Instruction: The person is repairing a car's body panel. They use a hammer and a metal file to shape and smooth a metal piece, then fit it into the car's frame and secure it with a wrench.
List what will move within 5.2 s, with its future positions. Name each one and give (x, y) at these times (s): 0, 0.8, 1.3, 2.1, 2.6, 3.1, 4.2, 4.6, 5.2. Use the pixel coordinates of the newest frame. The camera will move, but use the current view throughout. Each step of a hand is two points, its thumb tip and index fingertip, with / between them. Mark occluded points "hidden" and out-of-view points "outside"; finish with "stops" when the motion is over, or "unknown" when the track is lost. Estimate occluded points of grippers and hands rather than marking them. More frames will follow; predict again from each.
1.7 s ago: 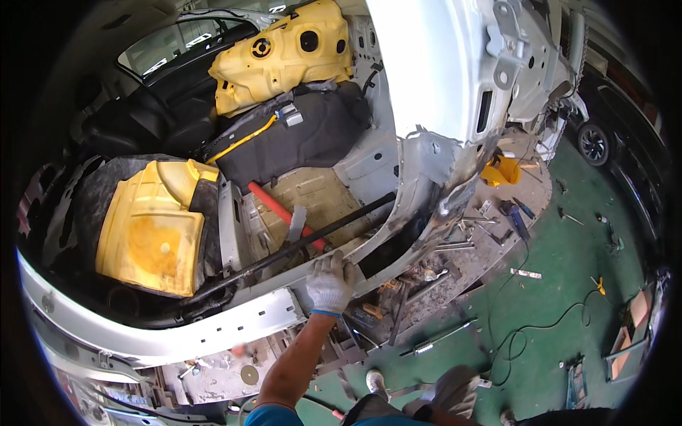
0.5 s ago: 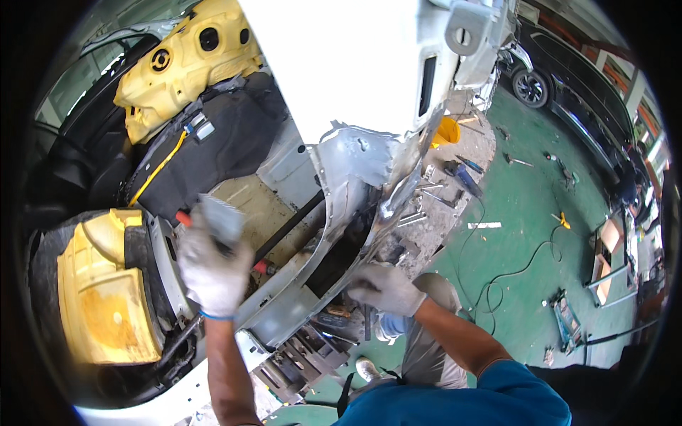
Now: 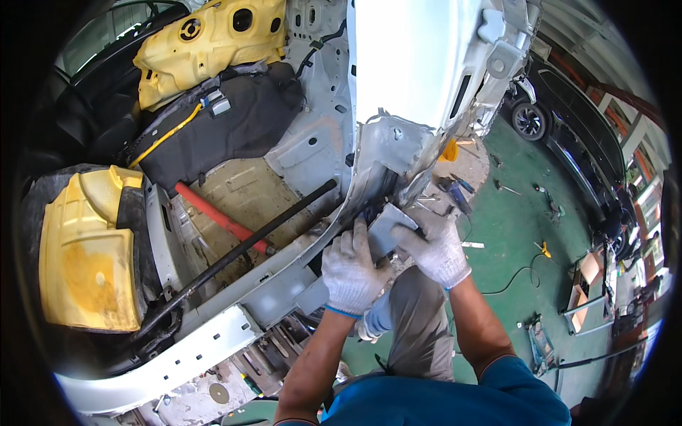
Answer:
curved gray sheet metal patch: (379, 236) (363, 215) (363, 215) (363, 209) (359, 211) (365, 214) (357, 216) (352, 218) (359, 217)
left hand: (386, 261)/(359, 218) (369, 250)/(352, 225) (365, 252)/(354, 230) (360, 251)/(351, 235) (361, 252)/(351, 236) (360, 252)/(349, 237) (361, 253)/(352, 236) (360, 255)/(351, 236) (338, 269)/(345, 269)
right hand: (397, 232)/(398, 219) (403, 180)/(407, 175) (398, 181)/(403, 173) (397, 186)/(403, 170) (403, 188)/(399, 172) (426, 189)/(428, 172) (409, 191)/(402, 166) stops

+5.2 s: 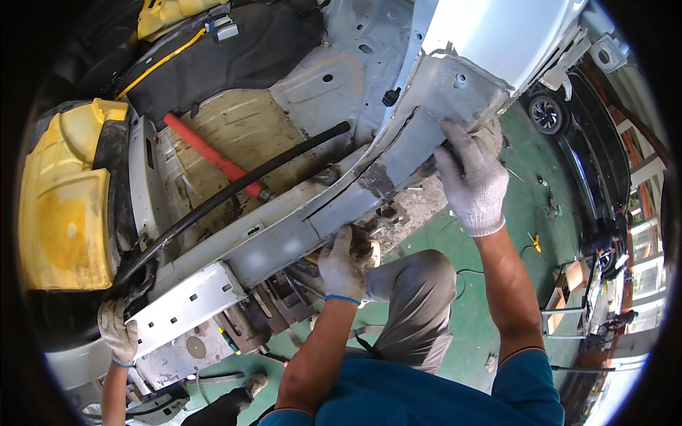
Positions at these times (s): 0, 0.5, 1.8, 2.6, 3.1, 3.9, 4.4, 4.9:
left hand: (342, 227)/(349, 228) (342, 220)/(349, 224) (339, 245)/(324, 217) (339, 220)/(346, 219) stops

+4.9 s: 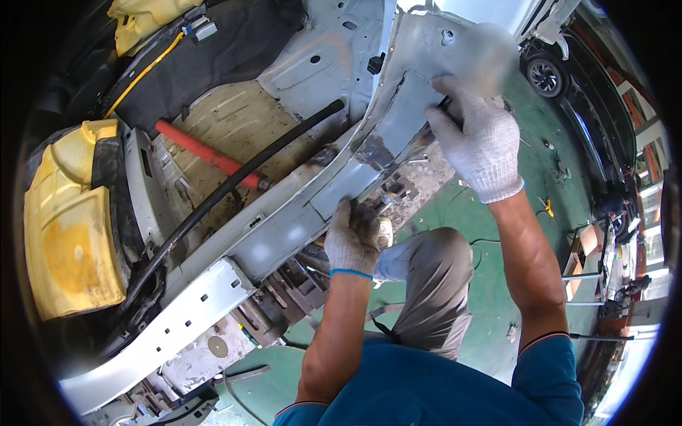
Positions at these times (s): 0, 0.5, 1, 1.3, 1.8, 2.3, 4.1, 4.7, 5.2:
curved gray sheet metal patch: (378, 147) (379, 147) (393, 167) stops
left hand: (342, 202)/(349, 199) (342, 203)/(349, 200) (355, 216)/(361, 214) (372, 245)/(378, 245) (365, 268)/(371, 264) (375, 290)/(379, 287) (358, 326)/(361, 318) (357, 302)/(359, 305) (371, 306)/(369, 307)
right hand: (436, 110)/(439, 87) (437, 111)/(440, 87) (449, 177)/(459, 149) (407, 247)/(410, 223) (385, 280)/(386, 258) (400, 301)/(403, 282) (400, 276)/(379, 288) (386, 291)/(366, 289) (384, 321)/(374, 325)

